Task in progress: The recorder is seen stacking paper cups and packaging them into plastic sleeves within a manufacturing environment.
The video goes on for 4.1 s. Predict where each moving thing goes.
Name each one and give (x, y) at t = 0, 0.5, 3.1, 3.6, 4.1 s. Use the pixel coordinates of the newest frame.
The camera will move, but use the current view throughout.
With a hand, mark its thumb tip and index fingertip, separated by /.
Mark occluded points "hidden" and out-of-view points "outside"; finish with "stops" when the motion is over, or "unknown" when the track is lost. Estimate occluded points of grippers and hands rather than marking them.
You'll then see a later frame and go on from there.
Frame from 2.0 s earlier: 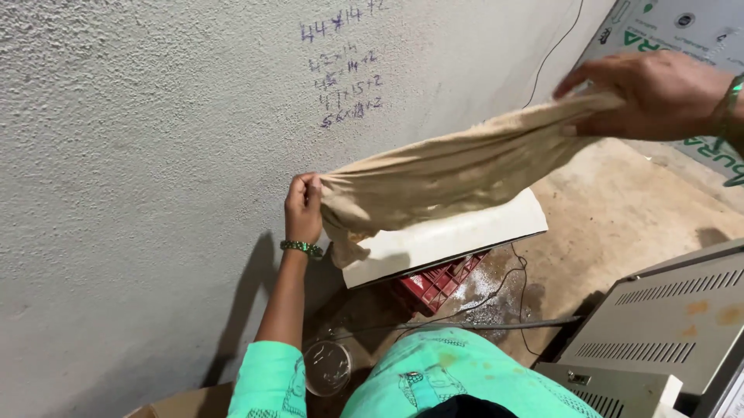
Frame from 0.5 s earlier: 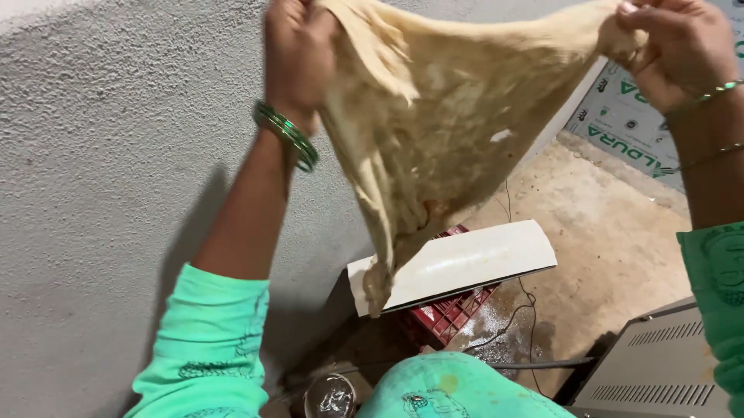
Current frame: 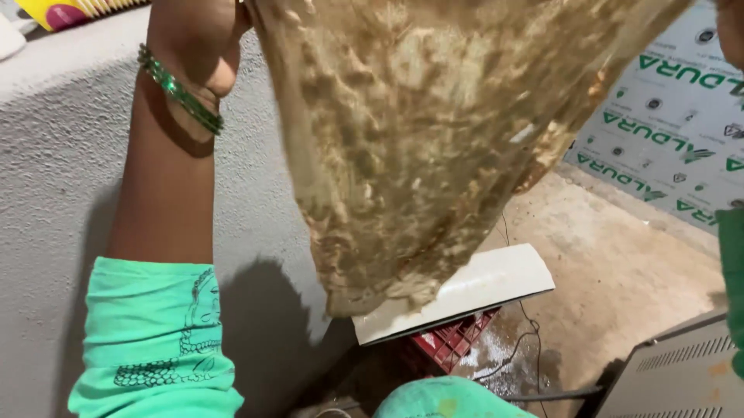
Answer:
stained beige cloth: (418, 128) (463, 143) hidden (509, 170) (340, 243)
left hand: (298, 8)/(298, 3) outside unknown

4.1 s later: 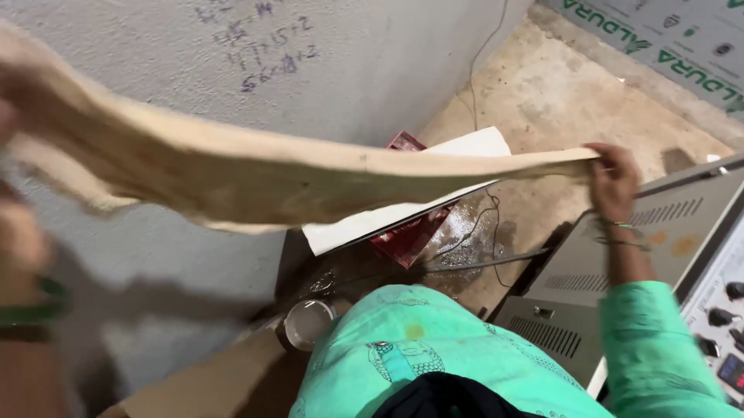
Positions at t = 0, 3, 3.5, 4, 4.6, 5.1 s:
right hand: (588, 159)/(586, 149) outside unknown

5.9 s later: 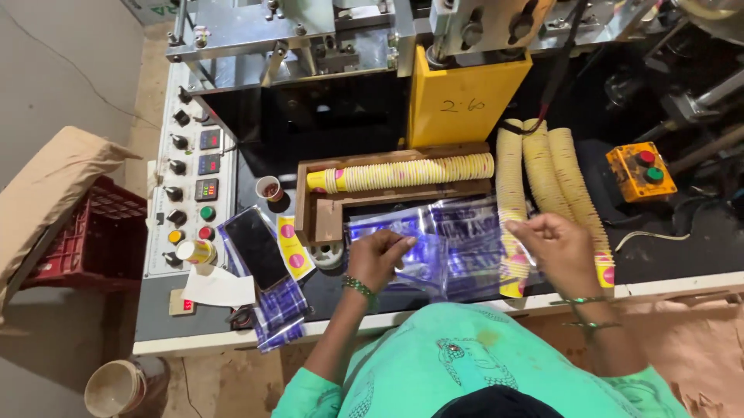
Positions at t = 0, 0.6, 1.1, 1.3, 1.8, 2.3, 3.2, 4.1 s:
clear plastic sleeve with blue print: (448, 258) (445, 257) (439, 267) (440, 273) (440, 273) (438, 270) (434, 258) (431, 268)
left hand: (413, 242)/(405, 250) (421, 248)/(411, 254) (437, 263)/(429, 271) (438, 269)/(426, 254) (436, 267)/(437, 259) (423, 256)/(415, 276) (423, 239)/(408, 244) (396, 230)/(392, 233)
right hand: (515, 226)/(519, 231) (479, 239)/(479, 241) (446, 250)/(445, 244) (444, 253)/(442, 243) (441, 251)/(439, 243) (435, 238)/(433, 236) (445, 242)/(455, 244) (471, 181)/(479, 176)

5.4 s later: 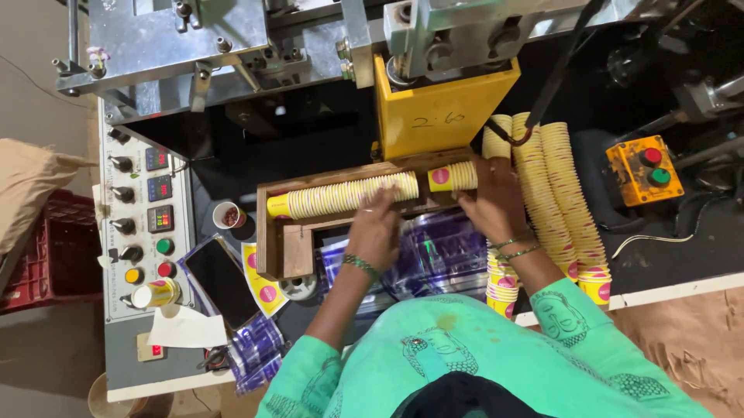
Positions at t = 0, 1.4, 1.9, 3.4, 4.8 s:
clear plastic sleeve with blue print: hidden hidden hidden (478, 290) (594, 353)
long stack of yellow paper cups: (346, 195) (477, 360) outside outside outside
short stack of yellow paper cups: (453, 176) (448, 132) stops
left hand: (396, 243)/(396, 230) (314, 185)/(311, 169) (404, 191)/(406, 173) (439, 354)/(384, 283) (419, 262)/(437, 231)
right hand: (455, 192)/(469, 159) (381, 283)/(375, 192) (431, 262)/(431, 184) (480, 247)/(479, 254) (499, 201)/(475, 184)

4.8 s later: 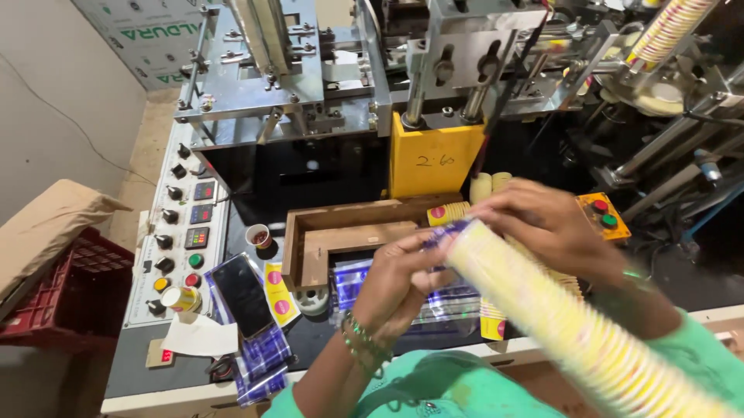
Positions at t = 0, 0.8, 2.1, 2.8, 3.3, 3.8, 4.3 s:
clear plastic sleeve with blue print: (558, 319) (412, 241) (403, 317) outside hidden hidden hidden
long stack of yellow paper cups: (570, 331) (412, 239) (403, 317) outside hidden hidden hidden
short stack of yellow paper cups: (449, 214) (449, 214) hidden hidden (399, 232) (355, 242) (355, 242)
long stack of yellow paper cups: (528, 254) (528, 254) hidden hidden hidden (495, 266) (528, 235)
left hand: (443, 249)/(453, 236) (419, 245)/(412, 241) (397, 277)/(400, 252) outside outside (514, 348)/(514, 354) (502, 323)/(497, 320)
right hand: (490, 225)/(476, 216) (430, 256)/(431, 250) (416, 248)/(410, 235) unknown

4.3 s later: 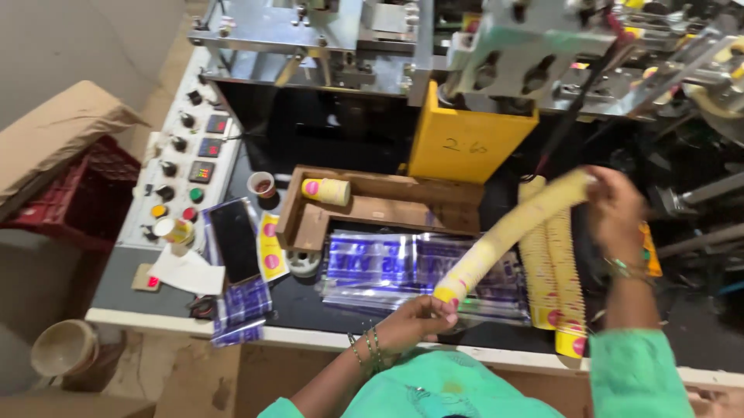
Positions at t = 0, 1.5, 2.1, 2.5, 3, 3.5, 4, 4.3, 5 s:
long stack of yellow paper cups: (506, 232) (440, 187) (433, 224) stops
clear plastic sleeve with blue print: hidden hidden (429, 283) (428, 283) (433, 268) (435, 276) (485, 294) (471, 300) (458, 335)
left hand: (451, 319)/(449, 313) (446, 215)/(448, 198) (381, 293)/(384, 285) (407, 277)/(399, 275) (366, 242)/(353, 247) (368, 265)/(359, 243) (393, 292)/(398, 285) (389, 277)/(389, 281) (385, 304)/(372, 310)
right hand: (596, 177)/(585, 169) (456, 223)/(461, 191) (479, 299)/(480, 291) (460, 298)/(461, 276) (520, 256)/(519, 252) (527, 268)/(528, 262) (663, 302)/(661, 288) (631, 319)/(632, 323) (583, 363)/(593, 364)

